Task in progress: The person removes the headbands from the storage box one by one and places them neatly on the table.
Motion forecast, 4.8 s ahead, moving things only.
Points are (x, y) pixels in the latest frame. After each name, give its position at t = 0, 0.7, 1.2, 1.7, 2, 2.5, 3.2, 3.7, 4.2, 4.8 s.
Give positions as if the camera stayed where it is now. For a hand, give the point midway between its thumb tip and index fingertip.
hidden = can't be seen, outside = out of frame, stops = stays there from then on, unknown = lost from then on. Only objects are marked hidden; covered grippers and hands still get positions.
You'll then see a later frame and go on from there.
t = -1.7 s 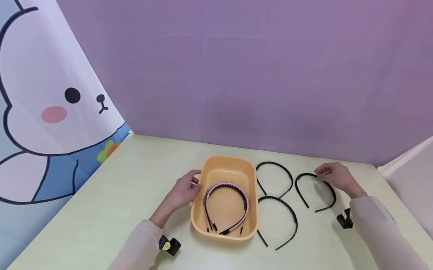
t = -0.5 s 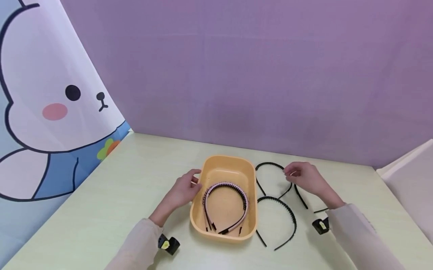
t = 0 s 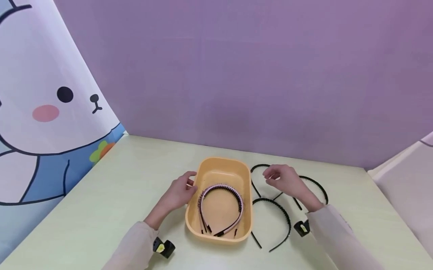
right hand: (264, 178) (245, 177) (237, 177) (231, 178) (229, 179) (225, 184) stops

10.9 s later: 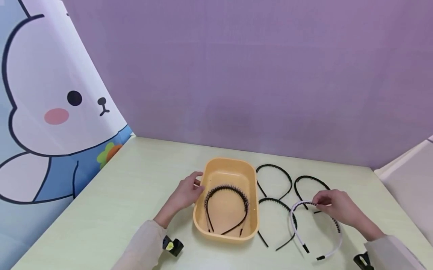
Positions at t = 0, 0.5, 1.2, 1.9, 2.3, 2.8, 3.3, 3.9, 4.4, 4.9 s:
lavender headband with black teeth: (309, 202) (315, 209) (317, 213) (317, 212) (317, 211) (317, 212) (321, 216) stops
right hand: (314, 207) (320, 213) (323, 219) (323, 217) (322, 217) (324, 217) (325, 212) (322, 201) (308, 194) (293, 185)

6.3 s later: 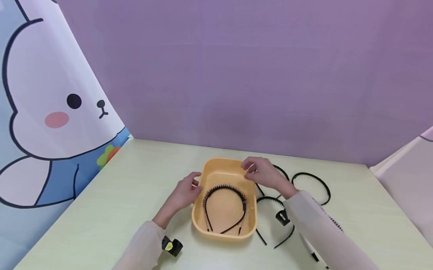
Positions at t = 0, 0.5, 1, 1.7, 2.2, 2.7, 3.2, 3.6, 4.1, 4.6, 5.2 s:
black toothed headband: (225, 187) (225, 187) (225, 187) (225, 187) (225, 187) (226, 186) (226, 182) stops
right hand: (241, 173) (234, 176) (230, 179) (229, 187) (230, 189) (231, 186) (231, 183) stops

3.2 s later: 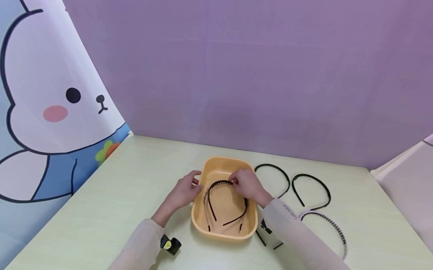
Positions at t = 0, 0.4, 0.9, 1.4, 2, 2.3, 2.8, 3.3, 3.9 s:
black toothed headband: (225, 181) (226, 182) (226, 182) (227, 178) (227, 178) (227, 177) (228, 175) (230, 172) (235, 169)
right hand: (231, 182) (232, 183) (233, 183) (233, 179) (233, 181) (233, 179) (234, 176) (234, 172) (237, 170)

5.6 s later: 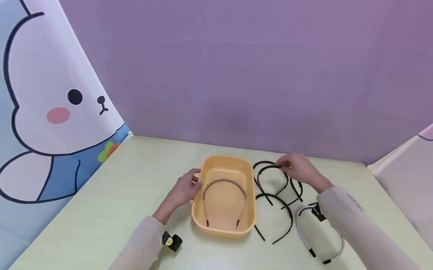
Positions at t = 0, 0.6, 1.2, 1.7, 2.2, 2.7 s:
black toothed headband: (275, 167) (288, 167) (302, 171) (312, 173) (326, 173) (336, 177)
right hand: (278, 167) (291, 168) (304, 173) (315, 176) (331, 175) (339, 178)

